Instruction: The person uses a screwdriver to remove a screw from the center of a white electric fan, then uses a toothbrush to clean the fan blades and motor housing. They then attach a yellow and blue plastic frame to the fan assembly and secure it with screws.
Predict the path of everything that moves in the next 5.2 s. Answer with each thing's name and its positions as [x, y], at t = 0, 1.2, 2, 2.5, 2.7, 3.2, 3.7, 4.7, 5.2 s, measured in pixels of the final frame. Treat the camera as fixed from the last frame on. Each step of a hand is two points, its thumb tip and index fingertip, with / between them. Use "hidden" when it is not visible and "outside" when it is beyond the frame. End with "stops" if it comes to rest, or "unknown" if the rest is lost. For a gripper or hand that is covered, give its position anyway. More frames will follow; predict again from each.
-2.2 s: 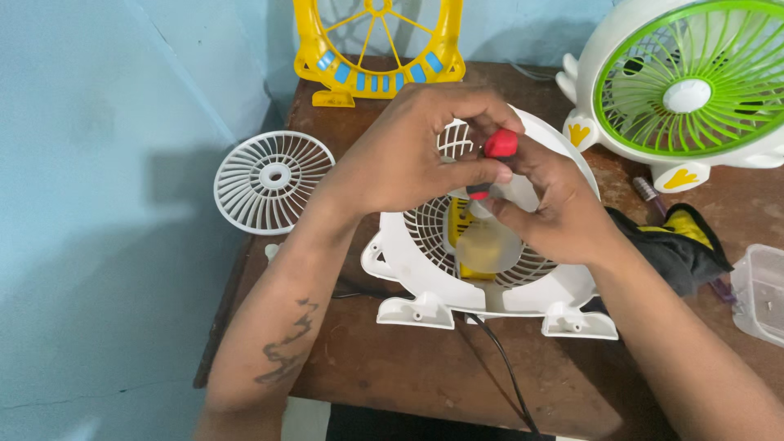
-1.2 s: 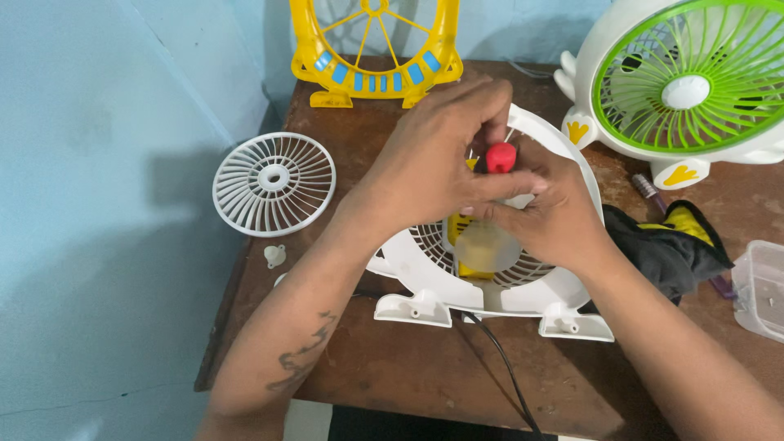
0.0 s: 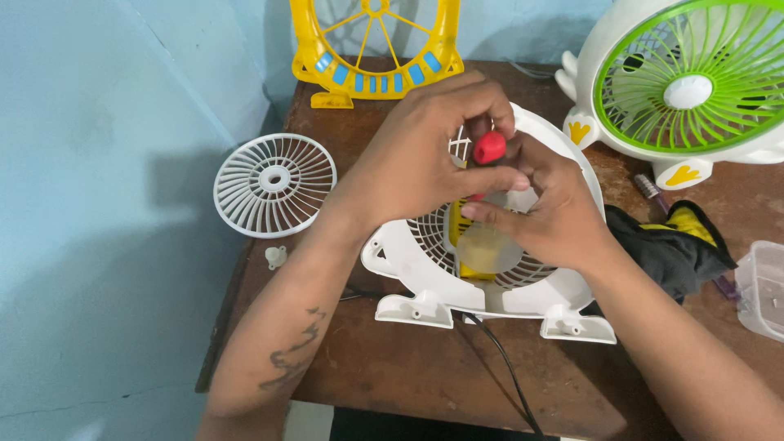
red and black screwdriver: [484, 165] [501, 168] [498, 162] [502, 153] [493, 167] [494, 169] [513, 157] [519, 161] [518, 164]
left hand: [515, 183]/[498, 134] [525, 192]/[521, 133] [514, 184]/[521, 138] [520, 183]/[543, 119] [528, 207]/[514, 142] [538, 209]/[503, 145] [522, 186]/[518, 121] [509, 181]/[554, 124] [510, 185]/[544, 129]
right hand: [479, 212]/[488, 170] [488, 203]/[491, 177] [482, 213]/[486, 175] [492, 200]/[485, 176] [488, 204]/[491, 172] [487, 212]/[488, 174] [490, 201]/[487, 177] [491, 203]/[491, 187] [493, 205]/[488, 186]

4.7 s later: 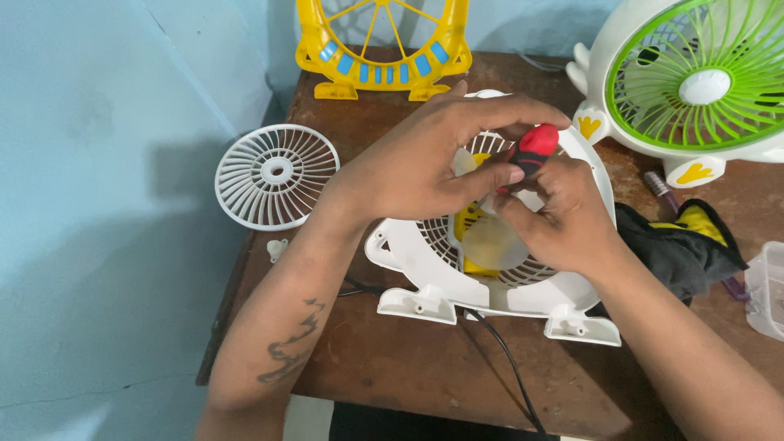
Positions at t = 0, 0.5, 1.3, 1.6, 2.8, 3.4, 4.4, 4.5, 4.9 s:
red and black screwdriver: [524, 159] [523, 163] [503, 147] [511, 138] [507, 158] [506, 157] [513, 145] [508, 149] [599, 130]
left hand: [514, 180]/[562, 122] [515, 184]/[552, 127] [524, 180]/[494, 120] [515, 154]/[535, 88] [533, 198]/[514, 135] [519, 178]/[533, 128] [537, 179]/[536, 117] [544, 178]/[530, 124] [509, 257]/[530, 176]
right hand: [494, 202]/[494, 185] [496, 204]/[492, 185] [481, 196]/[496, 177] [488, 189]/[488, 165] [488, 210]/[491, 188] [483, 211]/[493, 172] [490, 201]/[486, 176] [484, 209]/[483, 188] [579, 158]/[589, 125]

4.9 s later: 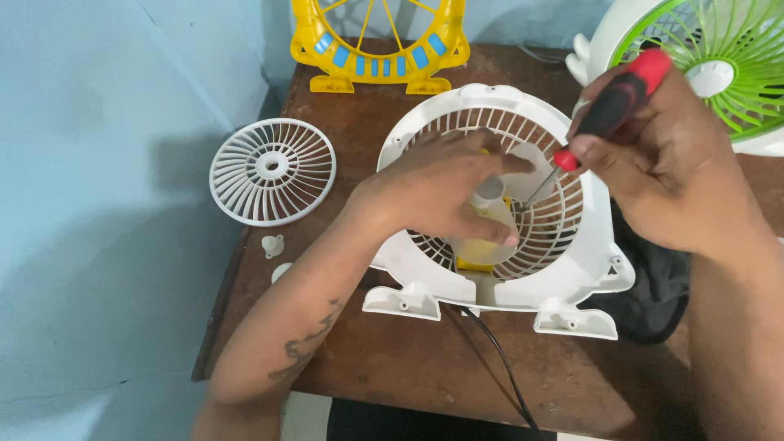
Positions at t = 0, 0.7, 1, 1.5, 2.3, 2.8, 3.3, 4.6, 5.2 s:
red and black screwdriver: [603, 116] [531, 163] [535, 155] [537, 156] [532, 166] [550, 179] [549, 174] [544, 181] [524, 183]
white fan housing with blades and yellow motor: [492, 202] [492, 200] [492, 200] [491, 201] [490, 208] [488, 208] [493, 210] [487, 214] [468, 210]
left hand: [509, 248]/[532, 165] [503, 170]/[556, 94] [528, 162]/[583, 109] [530, 160]/[563, 112] [526, 168]/[567, 121] [547, 192]/[586, 149] [548, 186]/[573, 145] [571, 208]/[563, 148] [545, 207]/[555, 158]
right hand: [581, 146]/[592, 111] [529, 192]/[524, 157] [541, 185]/[527, 166] [524, 220]/[528, 171] [560, 163]/[565, 130] [530, 208]/[514, 130] [532, 207]/[530, 161] [522, 205]/[529, 173] [524, 205]/[539, 171]

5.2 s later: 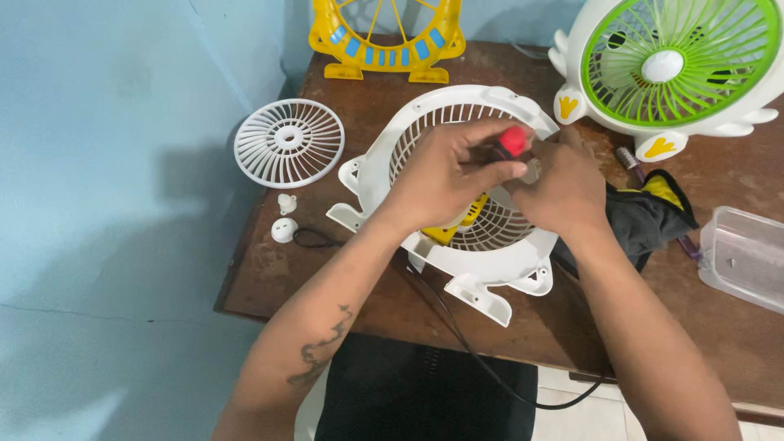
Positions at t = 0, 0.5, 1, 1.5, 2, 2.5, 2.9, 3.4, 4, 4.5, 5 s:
red and black screwdriver: [506, 152] [499, 142] [480, 166] [499, 147] [488, 140] [499, 152] [497, 147] [494, 148] [499, 151] [490, 147] [501, 145]
left hand: [522, 171]/[531, 132] [525, 147]/[492, 126] [510, 165]/[537, 134] [527, 159]/[514, 145] [508, 135]/[479, 115] [535, 146]/[508, 130] [512, 160]/[529, 101] [510, 159]/[513, 117] [507, 149]/[523, 112] [518, 151]/[487, 129] [513, 150]/[513, 112]
right hand: [510, 185]/[523, 156] [505, 184]/[526, 156] [501, 185]/[525, 171] [501, 187]/[529, 171] [501, 194]/[525, 176] [490, 189]/[497, 171] [482, 191]/[482, 181] [476, 190]/[488, 167] [482, 183]/[489, 175] [471, 197]/[486, 165] [481, 180]/[488, 171]

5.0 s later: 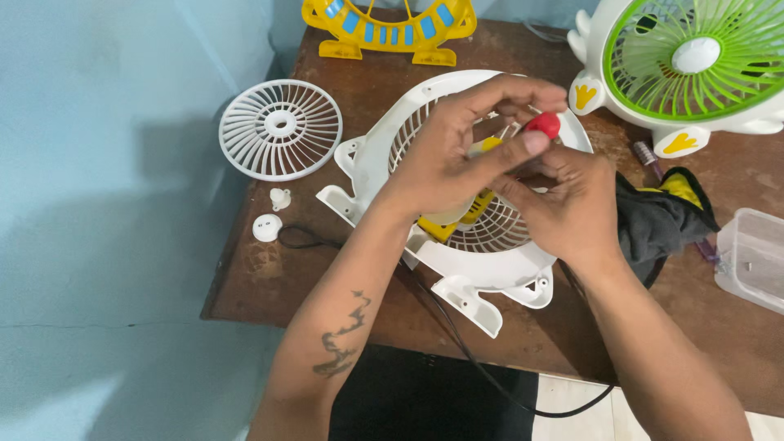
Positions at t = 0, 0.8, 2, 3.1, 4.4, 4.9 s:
red and black screwdriver: [527, 142] [516, 140] [511, 137] [525, 120] [536, 130] [533, 127]
left hand: [545, 150]/[547, 105] [550, 158]/[519, 116] [553, 153]/[518, 116] [555, 130]/[539, 88] [568, 150]/[536, 117] [555, 135]/[570, 88]
right hand: [499, 179]/[507, 169] [481, 190]/[504, 158] [496, 181]/[514, 156] [501, 174]/[520, 150] [531, 166]/[536, 153] [520, 174]/[513, 148]

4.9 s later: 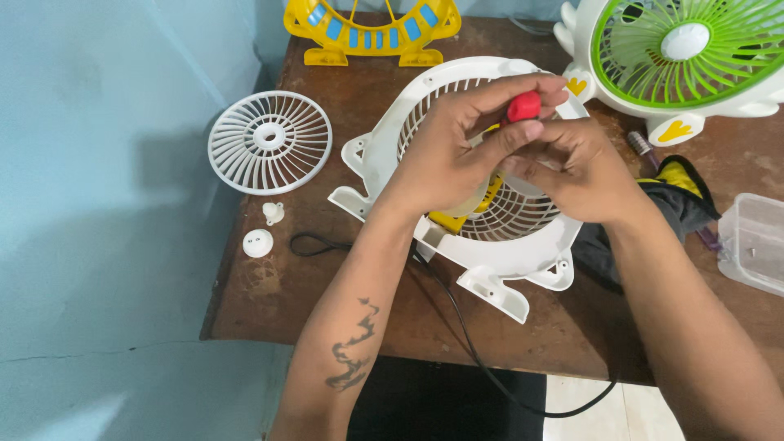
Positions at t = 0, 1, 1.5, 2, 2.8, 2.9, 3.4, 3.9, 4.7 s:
red and black screwdriver: [517, 125] [536, 114] [519, 127] [519, 125] [516, 125] [525, 124] [524, 121] [507, 131] [510, 125]
left hand: [537, 133]/[549, 84] [535, 117]/[552, 79] [558, 140]/[526, 95] [540, 132]/[536, 96] [526, 125]/[535, 88] [547, 137]/[536, 105] [532, 127]/[543, 81] [537, 140]/[537, 84] [537, 151]/[528, 89]
right hand: [509, 172]/[499, 146] [514, 164]/[507, 147] [510, 165]/[517, 143] [504, 174]/[503, 135] [494, 177]/[505, 127] [500, 170]/[509, 122] [505, 167]/[496, 146] [505, 166]/[507, 146] [506, 167]/[507, 151]

